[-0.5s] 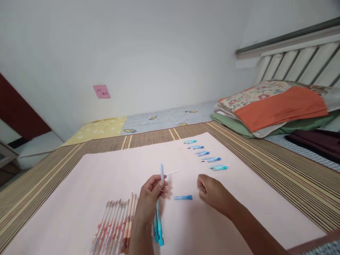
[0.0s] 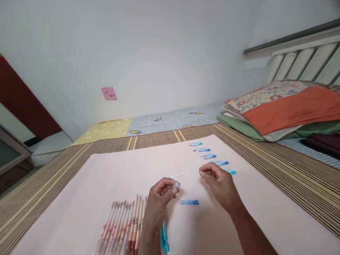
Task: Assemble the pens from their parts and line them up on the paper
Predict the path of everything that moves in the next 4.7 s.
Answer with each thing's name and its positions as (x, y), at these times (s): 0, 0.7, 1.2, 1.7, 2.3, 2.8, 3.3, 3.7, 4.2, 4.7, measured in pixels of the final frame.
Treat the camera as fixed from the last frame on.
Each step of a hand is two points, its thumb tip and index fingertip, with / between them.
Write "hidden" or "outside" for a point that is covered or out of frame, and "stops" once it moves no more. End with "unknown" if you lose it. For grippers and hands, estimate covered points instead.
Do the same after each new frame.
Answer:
light blue pen front barrel: (176, 186) (176, 189) (173, 188) (174, 188) (182, 179) (201, 174) (202, 178) (201, 170) (158, 180) (163, 181)
small metal pen spring: (200, 171) (188, 181) (189, 183) hidden hidden (189, 185) stops
left hand: (178, 189)/(177, 185) (177, 187)/(177, 185) (174, 187)/(174, 184) (175, 186)/(174, 184) (185, 187)/(185, 184) (156, 179)/(156, 178) (159, 179)/(159, 178) (164, 179)/(163, 178) (159, 177)/(160, 176) (164, 179)/(163, 175)
right hand: (202, 172)/(202, 173) (195, 180)/(191, 183) (199, 182)/(192, 186) (197, 184)/(195, 188) (184, 183)/(179, 180) (203, 176)/(202, 177) (202, 180)/(200, 181) (200, 171)/(200, 170) (195, 174)/(192, 175) (194, 185)/(189, 189)

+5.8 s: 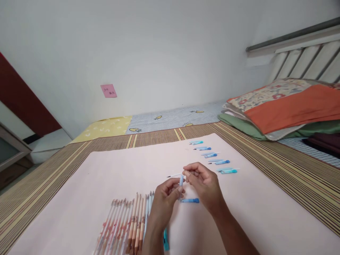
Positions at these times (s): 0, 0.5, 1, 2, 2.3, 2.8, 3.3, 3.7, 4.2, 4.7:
light blue pen front barrel: (181, 183) (179, 181) (154, 174) (162, 178) (169, 180) (173, 181) (175, 181) (175, 180) (170, 181) (171, 179)
white pen refill: (176, 175) (176, 175) (176, 175) (187, 167) (190, 171) (196, 171) (195, 173) (190, 175) (186, 177) (183, 179)
left hand: (184, 186)/(186, 178) (180, 184)/(183, 176) (154, 177)/(156, 174) (159, 179)/(158, 185) (165, 180)/(165, 186) (168, 181)/(168, 187) (170, 181)/(170, 187) (171, 181)/(172, 182) (168, 180)/(170, 179) (168, 177)/(172, 174)
right hand: (185, 172)/(184, 170) (186, 174)/(182, 172) (204, 176)/(203, 179) (202, 166)/(199, 165) (205, 164)/(202, 167) (212, 165)/(209, 168) (211, 167)/(208, 171) (206, 169)/(201, 171) (198, 175)/(189, 174) (189, 177)/(191, 189)

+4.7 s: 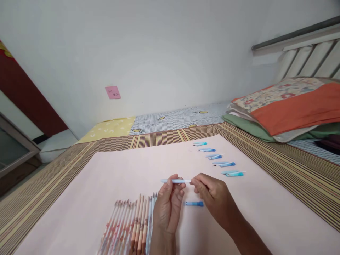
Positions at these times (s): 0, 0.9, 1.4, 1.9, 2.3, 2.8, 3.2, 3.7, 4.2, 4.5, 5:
light blue pen front barrel: (174, 181) (157, 179) (152, 181) (159, 180) (167, 180) (171, 181) (180, 184) (176, 182) (175, 182) (178, 182) (177, 185)
blue pen upper barrel: (194, 204) (190, 202) (201, 180) (196, 189) (214, 181) (208, 183) (198, 184) (200, 176) (202, 181) (200, 179) (200, 176)
white pen refill: (187, 181) (171, 168) (182, 197) (182, 190) (188, 178) (189, 180) (189, 184) (185, 179) (187, 179) hidden hidden
left hand: (172, 179)/(175, 176) (152, 183)/(155, 174) (150, 183)/(153, 175) (156, 182)/(158, 176) (163, 181)/(165, 178) (170, 179)/(173, 179) (179, 181)/(183, 181) (172, 180)/(175, 178) (171, 180)/(175, 179) (174, 180)/(178, 179) (181, 180)/(181, 183)
right hand: (193, 179)/(195, 192) (193, 204)/(190, 205) (201, 181)/(197, 181) (193, 189)/(196, 195) (201, 178)/(200, 179) (201, 179)/(198, 185) (191, 182)/(186, 185) (200, 177)/(196, 183) (199, 181)/(193, 179) (193, 181)/(196, 179) (192, 179)/(191, 177)

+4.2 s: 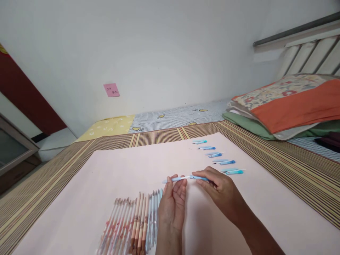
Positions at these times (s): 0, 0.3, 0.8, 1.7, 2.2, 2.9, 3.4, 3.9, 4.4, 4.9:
light blue pen front barrel: (174, 180) (177, 180) (177, 183) (178, 184) (177, 187) (180, 186) (186, 185) (185, 184) (186, 184) (177, 181)
blue pen upper barrel: (202, 178) (199, 177) (200, 174) (199, 173) (200, 173) (201, 170) (207, 170) (206, 170) (204, 171) (201, 171)
left hand: (171, 178)/(175, 177) (174, 178)/(178, 177) (181, 178)/(180, 181) (181, 181)/(181, 181) (186, 184)/(183, 178) (189, 184)/(188, 177) (193, 181)/(196, 185) (191, 183)/(190, 180) (191, 183)/(189, 180) (182, 178)/(179, 181)
right hand: (199, 179)/(193, 177) (193, 179)/(195, 177) (192, 177)/(190, 175) (194, 174)/(191, 172) (194, 172)/(193, 178) (191, 173)/(192, 181) (197, 171)/(202, 182) (194, 172)/(199, 181) (195, 171)/(202, 183) (196, 172)/(192, 170)

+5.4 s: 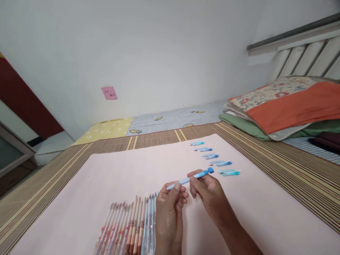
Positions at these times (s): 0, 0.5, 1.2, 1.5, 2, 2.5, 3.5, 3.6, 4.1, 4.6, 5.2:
light blue pen front barrel: (175, 185) (175, 184) (152, 185) (169, 197) (168, 209) (162, 215) stops
blue pen upper barrel: (200, 175) (201, 176) (177, 185) (180, 227) (172, 239) (167, 241) stops
pale teal pen front barrel: (226, 172) (226, 172) (226, 172) (226, 172) (226, 172) (226, 172) (224, 172) (223, 172) (201, 169) (183, 170) (177, 175)
teal pen upper barrel: (231, 174) (231, 174) (231, 174) (231, 174) (231, 174) (231, 174) (230, 174) (229, 173) (206, 170) (187, 169) (184, 175)
left hand: (181, 183)/(179, 184) (181, 182)/(178, 181) (156, 180)/(154, 191) (169, 185)/(165, 197) (162, 180)/(161, 185) (155, 178)/(155, 179) (156, 178)/(156, 178) (155, 178)/(156, 178) (156, 179)/(158, 178) (160, 178)/(162, 179) (161, 183)/(159, 180)
right hand: (190, 175)/(188, 177) (190, 173)/(193, 183) (194, 175)/(187, 172) (172, 210)/(182, 220) (171, 223)/(173, 229) (191, 203)/(190, 210) (232, 174)/(228, 175) (233, 174)/(228, 175) (210, 171)/(209, 173) (189, 171)/(185, 173) (184, 179)/(181, 180)

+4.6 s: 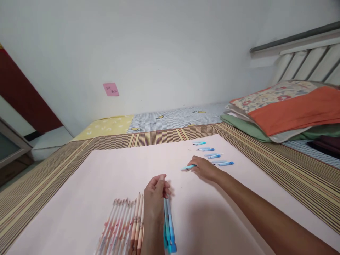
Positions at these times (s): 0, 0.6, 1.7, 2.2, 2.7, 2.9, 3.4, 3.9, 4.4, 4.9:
pale teal pen front barrel: (186, 169) (181, 173) (160, 179) (162, 181) (162, 177) (163, 177) (165, 178) (168, 177) (165, 181) (164, 180)
teal pen upper barrel: (191, 167) (187, 173) (193, 186) (197, 188) stops
small metal pen spring: hidden hidden hidden hidden hidden hidden hidden (186, 170) (180, 177) (173, 182)
left hand: (166, 175)/(166, 177) (165, 180)/(163, 177) (156, 183)/(155, 183) (158, 181)/(157, 181) (157, 180)/(157, 179) (157, 180)/(157, 179) (161, 180)/(161, 178) (164, 179)/(165, 178) (165, 181)/(167, 173) (162, 180)/(163, 177)
right hand: (192, 169)/(187, 171) (187, 177)/(185, 179) (198, 188)/(195, 190) (201, 187)/(201, 191) (211, 169)/(209, 171) (210, 174)/(209, 179) (208, 179)/(205, 183) (190, 171)/(188, 171) (184, 179)/(181, 179) (178, 185)/(175, 185)

